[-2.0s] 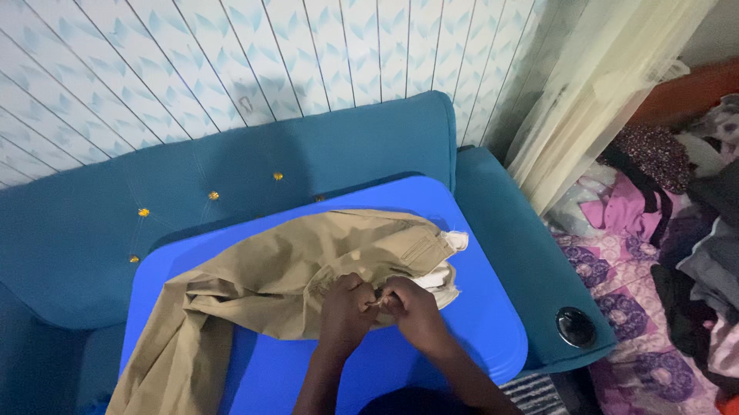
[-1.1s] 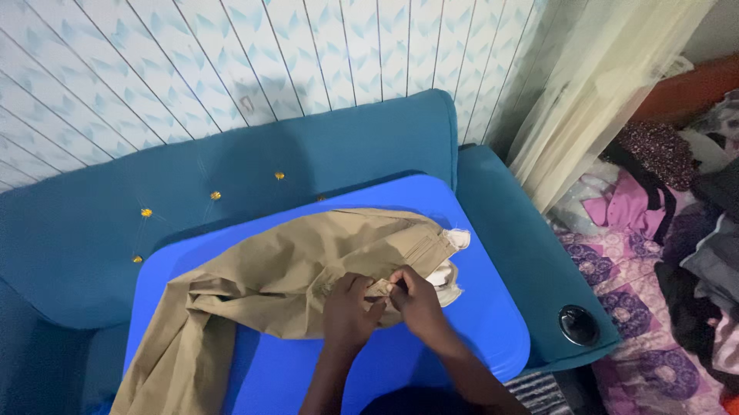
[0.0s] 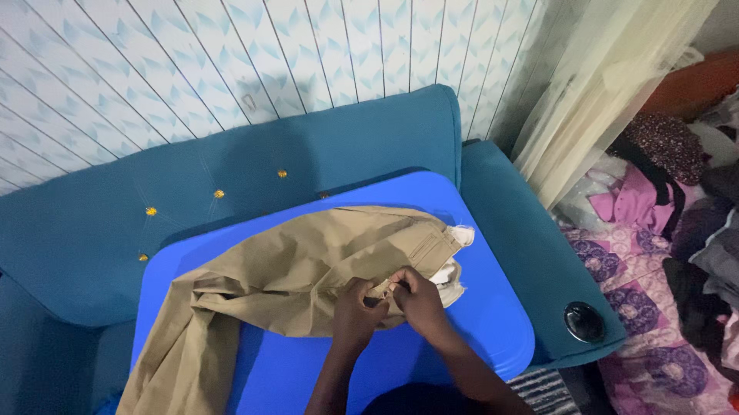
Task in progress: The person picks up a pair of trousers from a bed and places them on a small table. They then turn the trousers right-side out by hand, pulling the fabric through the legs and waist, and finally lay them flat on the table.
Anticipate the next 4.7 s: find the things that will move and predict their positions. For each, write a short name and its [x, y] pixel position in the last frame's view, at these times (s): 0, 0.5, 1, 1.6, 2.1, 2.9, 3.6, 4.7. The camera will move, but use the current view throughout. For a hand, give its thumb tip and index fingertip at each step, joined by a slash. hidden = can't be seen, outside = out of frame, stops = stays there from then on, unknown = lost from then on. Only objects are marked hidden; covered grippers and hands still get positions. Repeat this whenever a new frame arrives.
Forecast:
left hand: [386, 303]/[376, 284] [383, 305]/[374, 290] [387, 303]/[374, 291] [385, 303]/[374, 286] [384, 300]/[376, 286] [381, 296]/[375, 294] [378, 292]/[374, 289] [337, 306]/[320, 284]
right hand: [392, 287]/[392, 285] [394, 289]/[393, 282] [386, 300]/[389, 291] [391, 295]/[391, 291] [391, 290]/[392, 287] [390, 302]/[388, 286] [386, 303]/[387, 290] [414, 282]/[433, 256]

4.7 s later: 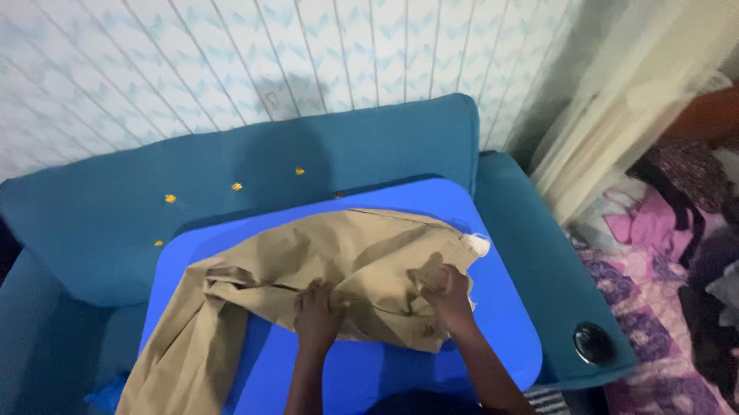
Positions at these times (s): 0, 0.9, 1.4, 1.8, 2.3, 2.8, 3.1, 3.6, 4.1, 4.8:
khaki trousers: [294, 265] [341, 273] [344, 279] [342, 281] [332, 290] [318, 281] [325, 281] [322, 287] [328, 286] [339, 286]
left hand: [344, 306]/[329, 283] [296, 322]/[275, 314] [290, 367]/[264, 354] [182, 410]/outside [126, 403]/[112, 405] [31, 383]/[12, 402] [73, 407]/[68, 414] [94, 379]/[101, 361] [209, 293]/[183, 274] [269, 312]/[255, 293]
right hand: [422, 288]/[443, 263] [386, 284]/[393, 254] [402, 298]/[399, 258] [411, 298]/[408, 257] [410, 296]/[403, 255] [320, 316]/[326, 266] [325, 310]/[333, 268] [332, 248]/[334, 232] [327, 258]/[336, 237] [417, 258]/[426, 234]

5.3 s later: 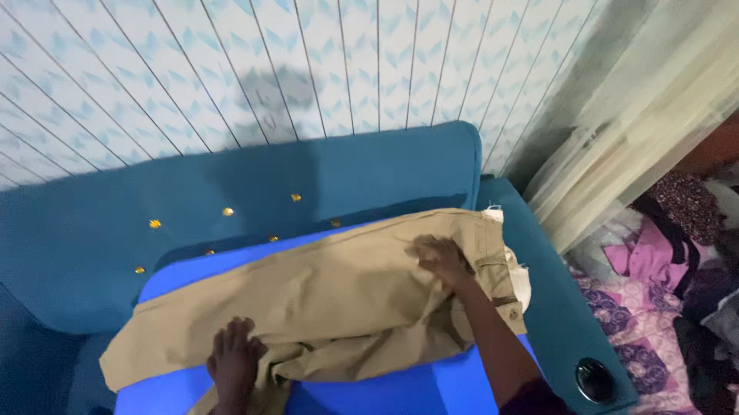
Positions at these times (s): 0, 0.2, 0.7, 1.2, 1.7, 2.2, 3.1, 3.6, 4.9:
khaki trousers: [341, 305] [341, 302] [340, 298] [351, 301] [359, 317] [356, 314] [368, 303] [363, 335] [347, 361]
left hand: [256, 343]/[245, 322] [255, 354]/[249, 342] [300, 373]/[258, 361] [246, 364]/[226, 370] [259, 368]/[250, 354] [386, 316]/[363, 286] [318, 344]/[292, 328] [298, 389]/[275, 367] outside
right hand: [419, 263]/[421, 241] [447, 272]/[447, 253] [510, 321]/[515, 303] [530, 287]/[535, 271] [535, 306]/[536, 288] [541, 346]/[548, 315] [538, 333]/[546, 329] [544, 340]/[567, 324] [553, 387]/[571, 369]

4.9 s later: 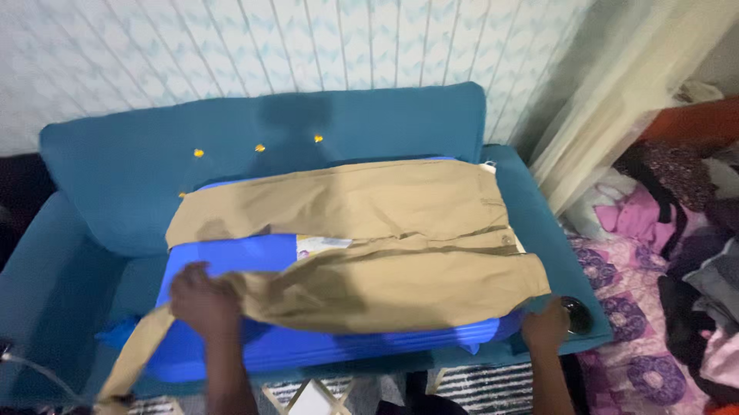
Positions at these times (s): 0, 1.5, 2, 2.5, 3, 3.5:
khaki trousers: [358, 254] [358, 252] [362, 255] [378, 237] [375, 231] [378, 221]
left hand: [217, 282]/[206, 268] [388, 330]/[382, 314] [480, 283]/[468, 270] [466, 278]/[448, 256] [471, 256]/[442, 233] [474, 237]/[444, 219]
right hand: [529, 306]/[546, 293] [510, 325]/[507, 312] [502, 291]/[490, 290] [489, 196]/[484, 196] [470, 170]/[478, 158] [451, 181]/[466, 161]

